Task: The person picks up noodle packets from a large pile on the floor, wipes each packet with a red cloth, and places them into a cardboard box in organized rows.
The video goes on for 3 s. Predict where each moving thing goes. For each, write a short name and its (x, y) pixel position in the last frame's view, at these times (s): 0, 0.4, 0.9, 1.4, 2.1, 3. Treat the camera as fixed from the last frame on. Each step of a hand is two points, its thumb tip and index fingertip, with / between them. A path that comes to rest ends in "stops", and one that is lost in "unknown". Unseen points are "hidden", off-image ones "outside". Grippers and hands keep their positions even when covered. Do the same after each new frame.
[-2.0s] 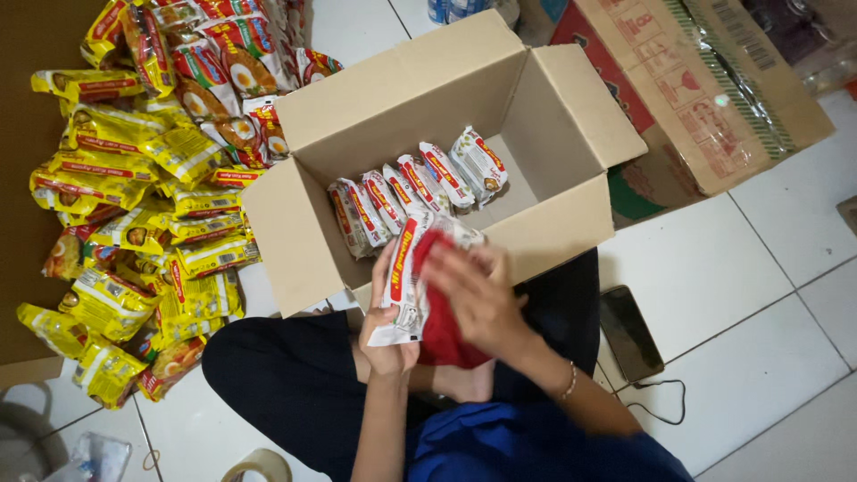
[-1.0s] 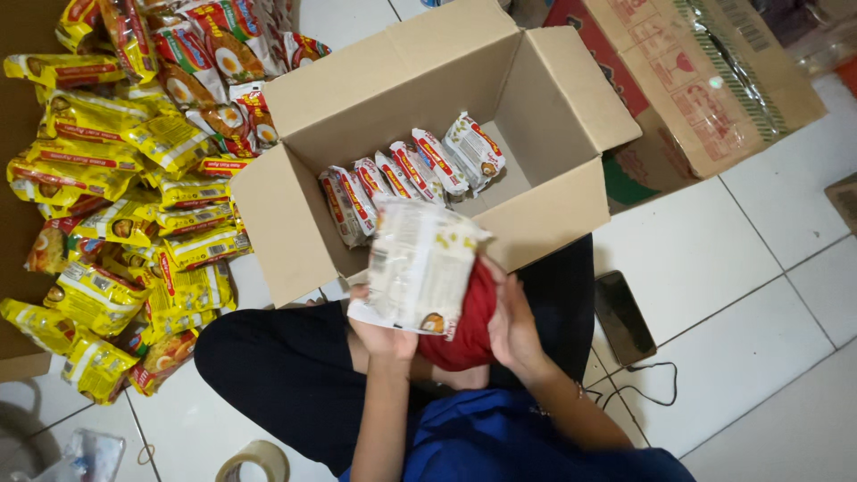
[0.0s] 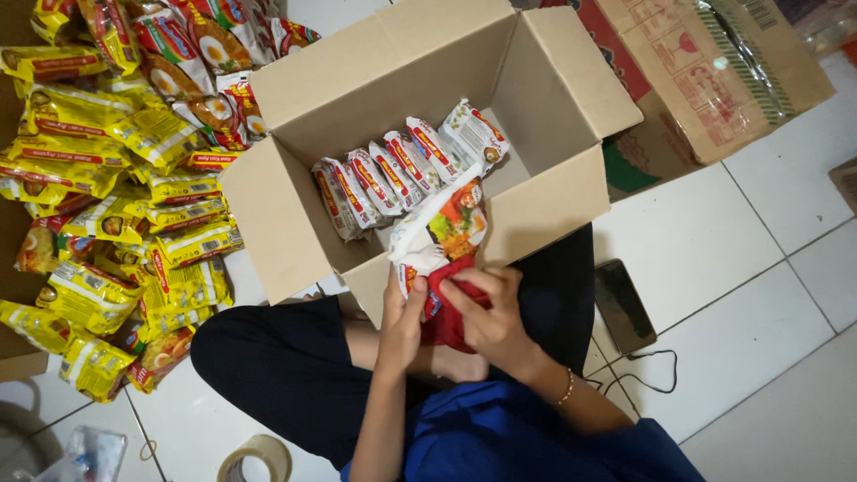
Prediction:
red cloth: (453, 308) (473, 303) (475, 331) stops
white and red noodle packet: (439, 241) (427, 259) (400, 245) (598, 161) (678, 109) (477, 100)
white and red noodle packet: (475, 135) (475, 135) (475, 135) (475, 135) (469, 135) (458, 144)
left hand: (419, 286)/(424, 254) (401, 300)/(403, 265) (366, 259)/(386, 231) (470, 142)/(470, 133) (513, 133)/(507, 123) (463, 177)/(478, 148)
right hand: (464, 303)/(446, 291) (493, 281)/(489, 253) (517, 312)/(516, 276) (608, 237)/(603, 216) (668, 223)/(687, 203) (469, 139)/(490, 125)

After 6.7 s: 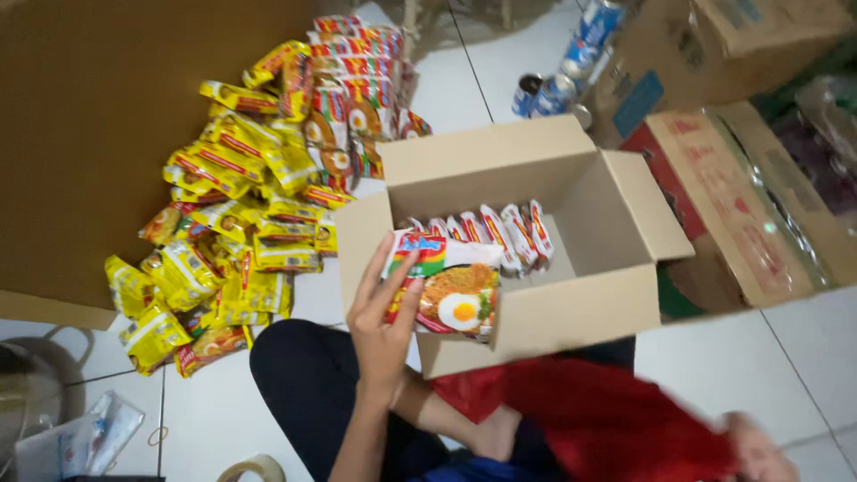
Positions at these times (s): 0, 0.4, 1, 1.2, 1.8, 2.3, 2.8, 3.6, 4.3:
red cloth: (596, 418) (512, 375) (482, 345) (504, 323) (492, 357) (476, 357) (467, 363) (516, 344) (469, 414)
white and red noodle packet: (445, 285) (478, 308) (450, 298) (439, 317) (488, 287) (450, 306) (443, 310) (475, 332) (434, 325)
left hand: (416, 290)/(413, 261) (456, 341)/(450, 313) (433, 343)/(420, 318) (431, 347)/(421, 326) (427, 324)/(425, 287) (404, 350)/(427, 305) (390, 363)/(411, 318) (439, 378)/(450, 326) (405, 337)/(392, 310)
right hand: (706, 405)/(729, 407) (488, 424)/(491, 409) (442, 384)/(441, 339) (477, 338)/(489, 295) (497, 339)/(521, 312) (441, 404)/(445, 353) (456, 404)/(440, 357) (507, 346)/(513, 325) (504, 422)/(500, 352)

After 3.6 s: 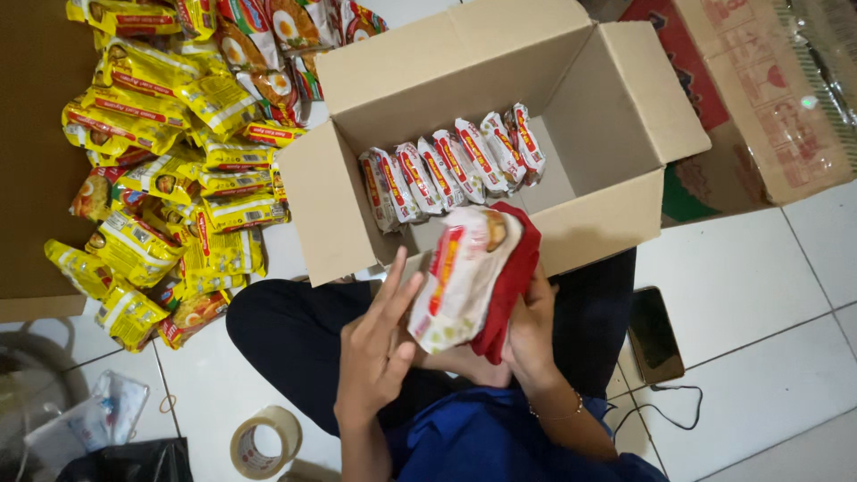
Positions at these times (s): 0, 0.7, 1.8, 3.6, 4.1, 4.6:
red cloth: (510, 281) (466, 358) (466, 358) hidden hidden (508, 324)
white and red noodle packet: (463, 274) (414, 279) (561, 116) (551, 128) stops
white and red noodle packet: (248, 36) (248, 36) (248, 36) (245, 7) (235, 3) (285, 58)
open plain cardboard box: (485, 134) (485, 134) (466, 153) (484, 139) stops
left hand: (420, 356)/(429, 285) (381, 300)/(363, 267) (402, 305)/(398, 264) (288, 41)/(242, 30) (263, 9)/(213, 23) (241, 47)/(280, 65)
right hand: (500, 288)/(506, 261) (503, 373)/(492, 295) (552, 138)/(580, 138) unknown

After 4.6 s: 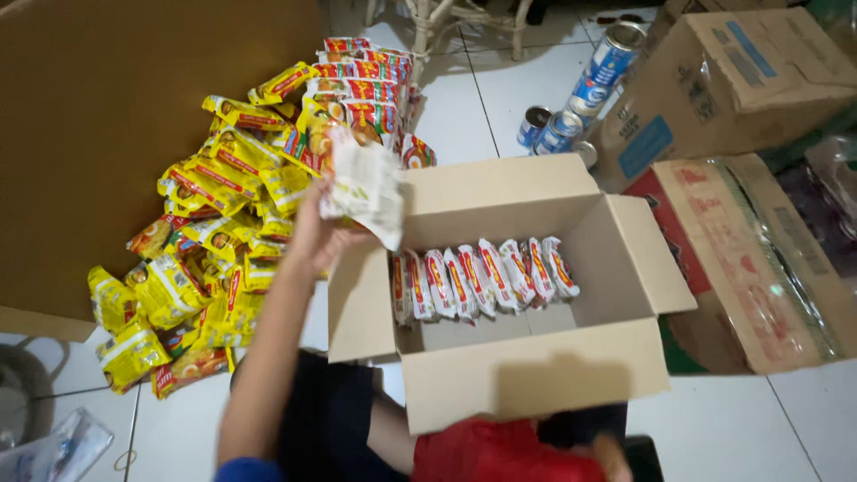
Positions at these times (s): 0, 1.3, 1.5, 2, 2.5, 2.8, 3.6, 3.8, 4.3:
red cloth: (502, 453) (469, 402) (468, 410) (465, 410) (468, 392) (468, 410) (465, 410) (468, 396) (466, 418)
white and red noodle packet: (364, 185) (433, 337) (437, 334) (437, 332) (423, 344) (437, 346) (456, 364) (436, 376) (432, 370)
left hand: (338, 175)/(355, 186) (417, 366)/(417, 321) (418, 370)/(421, 326) (412, 370)/(415, 328) (399, 376)/(400, 336) (404, 381)/(400, 338) (454, 403)/(449, 342) (436, 400)/(432, 350) (412, 400)/(398, 350)
right hand: (646, 464)/(616, 425) (459, 395)/(450, 362) (460, 412)/(438, 386) (448, 423)/(429, 387) (444, 376)/(448, 332) (457, 410)/(480, 364) (448, 429)/(450, 387) (458, 380)/(458, 335) (485, 409)/(490, 367)

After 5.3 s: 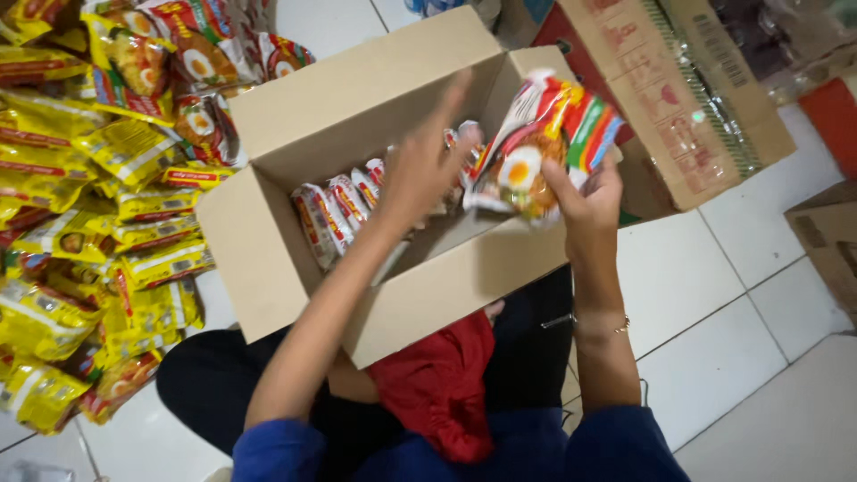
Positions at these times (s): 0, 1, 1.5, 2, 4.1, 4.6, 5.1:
red cloth: (435, 382) (435, 382) (435, 382) (435, 382) hidden (519, 318) (454, 271)
white and red noodle packet: (542, 147) (484, 122) (494, 133) (489, 141) stops
white and red noodle packet: (208, 43) (208, 43) (208, 43) (208, 43) (156, 1) (307, 219) (374, 312)
left hand: (469, 138)/(454, 87) (491, 191)/(489, 164) (463, 161)/(479, 127) (468, 153)/(492, 128) (155, 13)/(117, 16) (221, 243)/(235, 178) (348, 359)/(357, 273)
right hand: (535, 174)/(575, 137) (490, 140)/(502, 120) (492, 155)/(504, 147) (486, 150)/(490, 142) unknown

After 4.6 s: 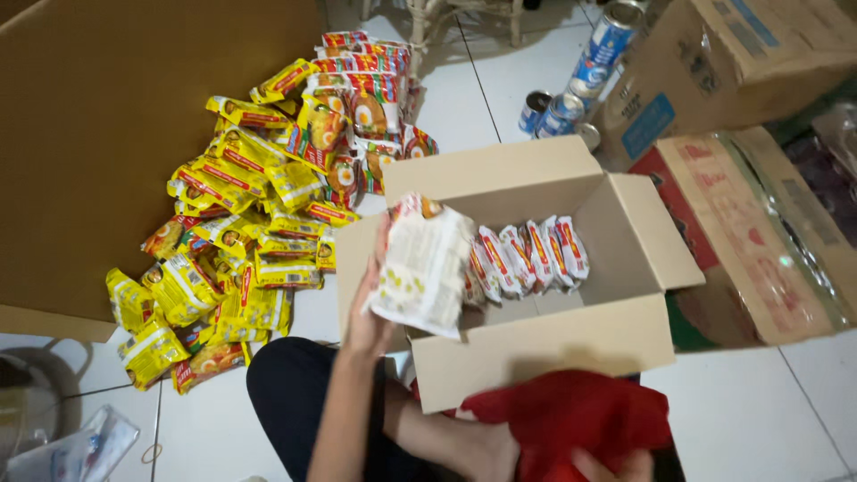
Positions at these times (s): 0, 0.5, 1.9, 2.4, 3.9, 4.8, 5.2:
red cloth: (576, 418) (520, 352) (508, 378) (516, 372) (459, 434) (436, 426) (436, 426)
white and red noodle packet: (423, 265) (457, 359) (453, 344) (464, 357) (394, 330) (488, 262) (461, 285)
open plain cardboard box: (516, 265) (516, 265) (516, 265) (516, 265) (516, 265) (502, 266) (503, 251)
left hand: (371, 262)/(387, 221) (436, 382)/(453, 317) (433, 379)/(439, 327) (441, 386)/(452, 329) (359, 355)/(379, 323) (447, 375)/(438, 342) (448, 355)/(436, 361)
right hand: (559, 446)/(574, 435) (497, 390)/(487, 380) (481, 379)/(463, 374) (495, 352)/(493, 337) (454, 479)/outside (474, 289)/(495, 281) (447, 299)/(479, 280)

